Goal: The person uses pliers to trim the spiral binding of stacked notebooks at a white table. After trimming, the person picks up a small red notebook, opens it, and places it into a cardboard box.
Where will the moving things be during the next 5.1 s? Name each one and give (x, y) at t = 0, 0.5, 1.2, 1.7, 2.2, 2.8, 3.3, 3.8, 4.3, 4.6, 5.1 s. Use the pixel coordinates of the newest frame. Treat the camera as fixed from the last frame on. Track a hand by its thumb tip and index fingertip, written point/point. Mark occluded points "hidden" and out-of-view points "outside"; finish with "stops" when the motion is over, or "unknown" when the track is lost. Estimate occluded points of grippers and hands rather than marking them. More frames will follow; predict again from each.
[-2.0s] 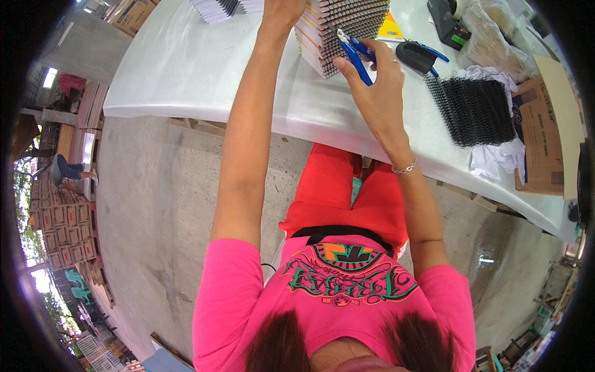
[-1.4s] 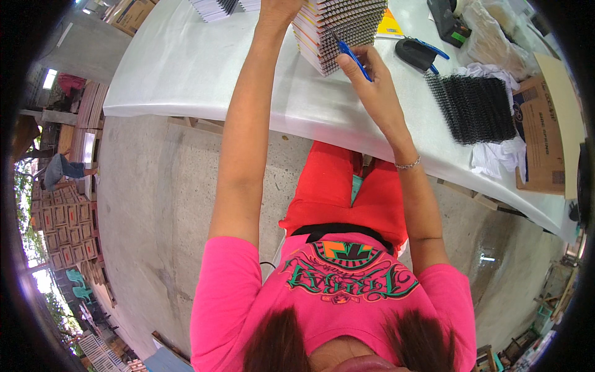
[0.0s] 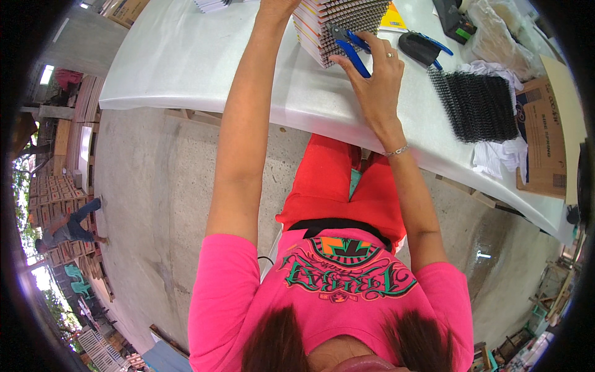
blue-handled cutting pliers: (349, 46) (354, 51) (350, 50) (341, 53) (341, 57) (343, 60) (334, 58) (340, 64) stops
yellow-topped stack of spiral notebooks: (337, 18) (336, 22) (337, 26) (337, 25) (338, 28) stops
right hand: (330, 59)/(358, 37) (335, 65)/(363, 40) (338, 55)/(340, 61) (323, 65)/(349, 46) (322, 71)/(352, 49) (330, 61)/(331, 68) (318, 71)/(345, 51) (321, 75)/(350, 59) (322, 69)/(335, 72) (326, 78)/(354, 62) (322, 75)/(344, 67)

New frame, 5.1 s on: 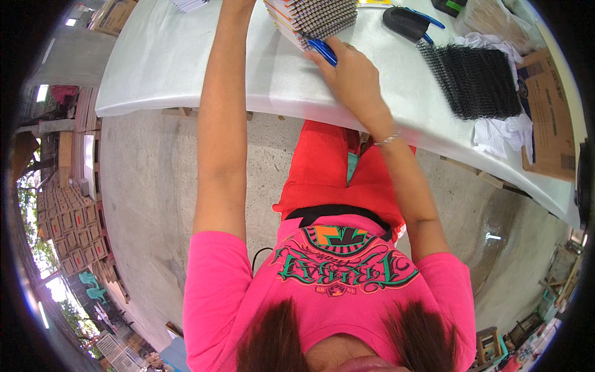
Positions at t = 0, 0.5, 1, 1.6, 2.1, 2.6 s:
blue-handled cutting pliers: (320, 47) (333, 48) (329, 45) (327, 46) (328, 47) (339, 57)
right hand: (303, 59)/(328, 48) (319, 66)/(336, 39) (315, 64)/(334, 35) (316, 64)/(331, 35) (316, 62)/(333, 39) (316, 47)/(331, 68)

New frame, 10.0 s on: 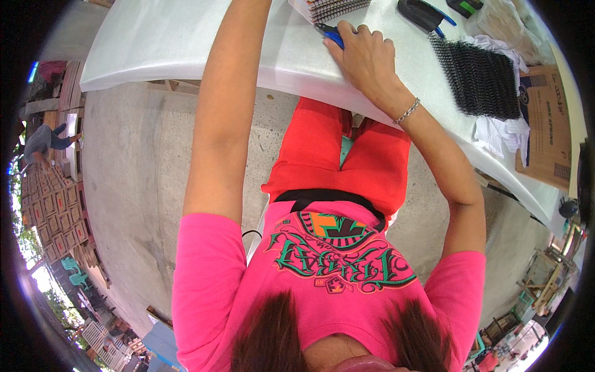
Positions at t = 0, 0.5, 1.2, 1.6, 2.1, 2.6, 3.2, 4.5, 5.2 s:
blue-handled cutting pliers: (332, 34) (334, 31) (375, 34) (376, 37) (376, 38) (377, 40) (381, 40) stops
right hand: (325, 41)/(346, 33) (328, 36)/(350, 24) (379, 44)/(388, 26) (383, 45)/(391, 27) (376, 49)/(386, 30) (373, 51)/(385, 32) (372, 51)/(384, 33) (372, 52)/(384, 33) (368, 48)/(383, 32)

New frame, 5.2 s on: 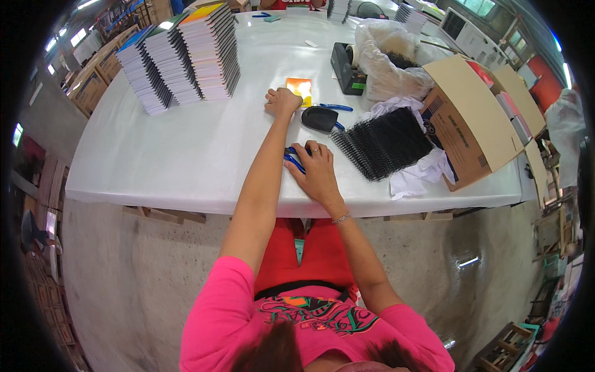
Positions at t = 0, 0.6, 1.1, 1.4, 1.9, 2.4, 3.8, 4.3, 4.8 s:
blue-handled cutting pliers: (292, 157) (292, 155) (310, 154) stops
small yellow-orange notebook with white back: (298, 92) (304, 83) (275, 136) (245, 138) (243, 144) (248, 147) (336, 80) (342, 80) (342, 80)
left hand: (298, 100)/(278, 93) (297, 95)/(291, 82) (254, 137)/(264, 129) (234, 140)/(228, 125) (229, 148)/(216, 129) (232, 150)/(222, 135) (219, 155)/(217, 148) (216, 162)/(217, 158) (223, 162)/(224, 157)
right hand: (288, 164)/(297, 146) (287, 164)/(295, 146) (297, 145)/(303, 124) (272, 143)/(273, 130) (262, 147)/(264, 136) (266, 152)/(265, 140) (334, 89)/(331, 81) (479, 63)/(479, 78) (481, 61)/(472, 67)

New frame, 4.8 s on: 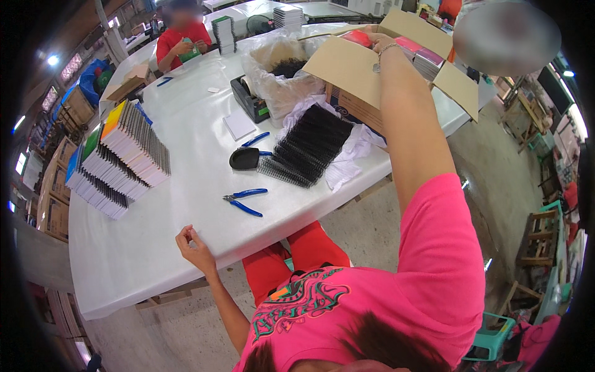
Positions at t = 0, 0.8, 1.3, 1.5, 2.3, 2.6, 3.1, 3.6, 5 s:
bundle of red-covered notebooks: (358, 38) (357, 36) (357, 34) (349, 37) (358, 35) (360, 33) (369, 32) (315, 43) (196, 206)
left hand: (190, 231)/(189, 228) (192, 230)/(191, 226) (195, 229)/(193, 224) (193, 231)/(192, 226) (196, 229)/(195, 224) (199, 225)/(198, 221) (201, 225)/(200, 221) (193, 187)/(185, 176) (208, 220)/(179, 209)
right hand: (363, 21)/(358, 32) (359, 24)/(360, 32) (357, 23)/(361, 30) (353, 27)/(353, 32) (363, 19)/(366, 30) (368, 21)/(367, 28) (371, 20)/(376, 22) (352, 30)/(343, 27) (215, 223)/(201, 186)

